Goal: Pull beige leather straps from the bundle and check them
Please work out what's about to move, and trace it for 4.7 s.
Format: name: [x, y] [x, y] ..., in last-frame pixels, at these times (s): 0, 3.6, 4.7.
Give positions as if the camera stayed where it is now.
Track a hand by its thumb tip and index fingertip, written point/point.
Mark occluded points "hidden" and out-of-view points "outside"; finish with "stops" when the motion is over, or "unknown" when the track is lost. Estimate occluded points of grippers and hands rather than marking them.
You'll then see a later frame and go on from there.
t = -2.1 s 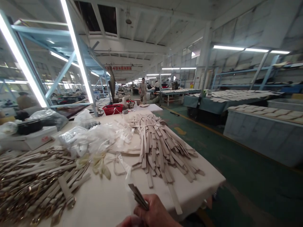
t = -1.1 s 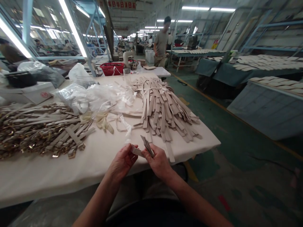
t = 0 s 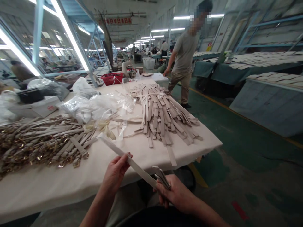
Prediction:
bunch of beige leather straps: [162, 178] [145, 163] [152, 133]
beige leather strap: [137, 169] [138, 173] [153, 173]
left hand: [131, 156]/[132, 156] [124, 160]/[136, 161] [144, 147]/[150, 150]
right hand: [153, 181]/[154, 192] [141, 179]/[147, 181] [143, 139]/[141, 141]

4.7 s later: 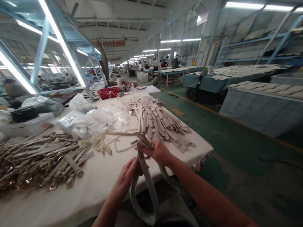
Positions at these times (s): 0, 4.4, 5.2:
bunch of beige leather straps: [146, 143] [170, 170] hidden
right hand: [137, 149]/[136, 151] [172, 170]/[164, 178] unknown

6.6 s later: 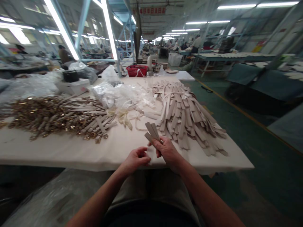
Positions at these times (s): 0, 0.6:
bunch of beige leather straps: [154, 136] [168, 151]
small clear plastic sleeve: [149, 152] [142, 138]
left hand: [152, 159]/[151, 153] [146, 140]/[144, 142]
right hand: [152, 139]/[151, 145] [165, 153]/[164, 160]

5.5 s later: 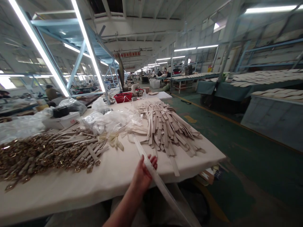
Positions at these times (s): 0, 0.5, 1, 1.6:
bunch of beige leather straps: hidden [231, 215] [168, 146] [164, 144]
beige leather strap: [160, 184] [156, 203] [152, 185] [148, 166]
left hand: [144, 157]/[150, 156] [140, 148]/[141, 142] [149, 168]/[153, 161] [138, 175]/[142, 176]

